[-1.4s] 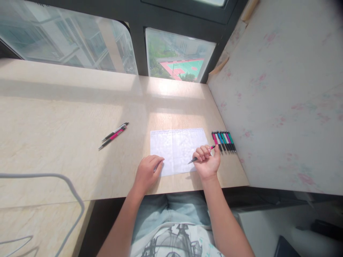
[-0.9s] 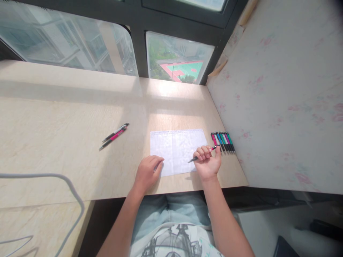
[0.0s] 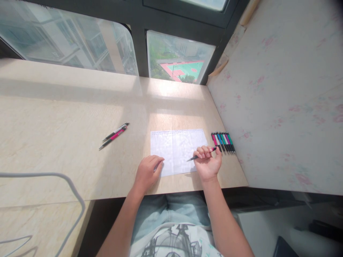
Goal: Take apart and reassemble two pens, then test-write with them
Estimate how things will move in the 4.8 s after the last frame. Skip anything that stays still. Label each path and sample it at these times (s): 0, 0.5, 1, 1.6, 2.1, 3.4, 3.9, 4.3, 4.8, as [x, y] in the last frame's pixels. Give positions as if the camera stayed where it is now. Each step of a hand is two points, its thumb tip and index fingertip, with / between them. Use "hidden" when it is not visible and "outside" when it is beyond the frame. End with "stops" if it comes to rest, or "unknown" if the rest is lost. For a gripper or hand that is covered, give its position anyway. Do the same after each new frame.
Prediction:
pink and black click pen: [202, 154] [201, 155] [198, 152] [170, 139] [163, 136] [173, 131] [189, 147] [197, 151] [203, 149]
right hand: [217, 147]/[213, 154] [217, 149]/[213, 155] [214, 145]/[209, 143] [164, 134]/[162, 137] [155, 133]/[158, 139] [170, 125]/[166, 135] [188, 142]/[191, 135] [194, 146]/[198, 139] [203, 151]/[203, 147]

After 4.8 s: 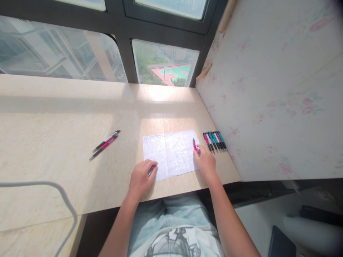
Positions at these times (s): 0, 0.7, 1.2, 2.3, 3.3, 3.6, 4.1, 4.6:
pink and black click pen: [196, 150] [195, 149] [199, 148] [206, 142] stops
pink click pen (pink barrel): [104, 146] [104, 146] [104, 146] [104, 146] [104, 146] [104, 146] [108, 149] [113, 151]
left hand: [156, 168]/[157, 168] [159, 168]/[160, 165] [156, 166]/[158, 160] [155, 166]/[157, 161] [152, 169]/[156, 163] [116, 155]/[115, 148] [111, 152]/[109, 147] [115, 151]/[115, 150]
right hand: [196, 152]/[196, 147] [196, 153]/[196, 155] [200, 151]/[201, 152] [206, 142]/[209, 145] [181, 161]/[180, 164] stops

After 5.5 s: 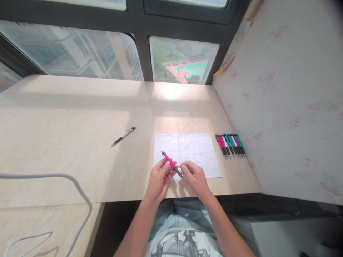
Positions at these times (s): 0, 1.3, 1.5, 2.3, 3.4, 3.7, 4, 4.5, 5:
pink click pen (pink barrel): [173, 164] [178, 171] [175, 168] [174, 168] [170, 168] stops
left hand: [171, 163]/[172, 161] [177, 173]/[177, 168] [169, 168]/[171, 167] [170, 168]/[172, 167] [163, 166]/[165, 166] stops
right hand: [183, 166]/[180, 171] [195, 160]/[191, 164] [195, 162]/[189, 164] [190, 164]/[188, 166] [187, 166]/[185, 174] [184, 172]/[185, 169] [187, 168]/[186, 176] [187, 168]/[186, 173] [188, 168]/[187, 171]

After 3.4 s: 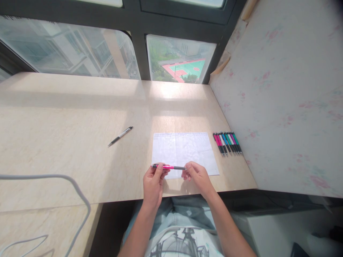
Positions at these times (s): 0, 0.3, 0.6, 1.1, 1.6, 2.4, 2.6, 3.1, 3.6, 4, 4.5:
pink click pen (pink barrel): [168, 167] [167, 166] [168, 166] [167, 166] [168, 166] [168, 166] [169, 166] [167, 167] [168, 167] [165, 166] [159, 165]
black pen grip section: hidden hidden hidden hidden hidden hidden hidden hidden [193, 166] [199, 163] [197, 149]
thin pen refill: hidden hidden hidden hidden hidden hidden hidden hidden [180, 168] [180, 165] [175, 163]
left hand: [162, 165]/[163, 165] [161, 164]/[162, 165] [162, 165]/[164, 165] [162, 165]/[163, 164] [162, 165]/[163, 164] [166, 167]/[166, 164] [169, 169]/[167, 163] [166, 167]/[165, 165] [169, 167]/[169, 165] [165, 165]/[166, 164] [160, 164]/[162, 163]
right hand: [186, 165]/[183, 173] [182, 170]/[183, 168] [185, 166]/[184, 174] [185, 166]/[185, 172] [186, 166]/[185, 170] [186, 167]/[185, 169] [189, 163]/[190, 175] [185, 169]/[184, 167] [195, 169]/[194, 166] [202, 164]/[202, 161] [199, 152]/[199, 152]

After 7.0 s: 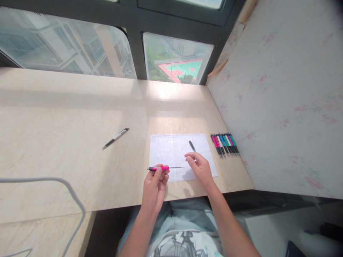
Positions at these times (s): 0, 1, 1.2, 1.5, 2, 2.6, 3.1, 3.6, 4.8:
pink click pen (pink barrel): [159, 168] [153, 167] [155, 168] [155, 168] [156, 169] [153, 169] [154, 168] [165, 166] [159, 167]
thin pen refill: [176, 168] [170, 166] [171, 167] [172, 167] [174, 169] [187, 146] stops
small pen spring: hidden [186, 159] [189, 149] [188, 146] stops
left hand: [161, 168]/[161, 166] [157, 167]/[157, 166] [159, 168]/[158, 166] [159, 168]/[158, 166] [161, 168]/[160, 166] [158, 169]/[158, 166] [158, 168]/[158, 166] [171, 167]/[169, 163] [164, 167]/[165, 165]
right hand: [189, 158]/[185, 158] [189, 161]/[187, 162] [192, 152]/[190, 151] [192, 151]/[189, 150] [182, 171]/[179, 173] [190, 153]/[192, 159] [187, 157]/[188, 162] [179, 166]/[177, 163] [186, 160]/[182, 157]

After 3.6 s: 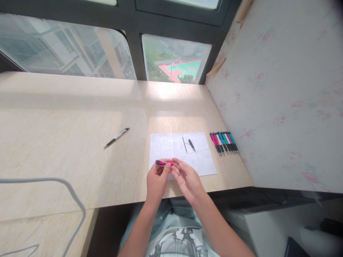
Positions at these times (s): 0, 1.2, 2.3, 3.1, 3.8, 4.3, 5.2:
pink click pen (pink barrel): [165, 163] [159, 165] [158, 165] [167, 166] [168, 166] [167, 166] [176, 152]
left hand: [171, 164]/[169, 161] [163, 165]/[164, 163] [162, 165]/[163, 164] [170, 168]/[162, 157] [172, 169]/[163, 158] [170, 168]/[164, 159] [167, 168]/[167, 168]
right hand: [178, 163]/[176, 161] [185, 158]/[181, 156] [185, 145]/[182, 144] [175, 169]/[172, 167] [176, 173]/[173, 171] [175, 171]/[174, 168] [178, 161]/[179, 165]

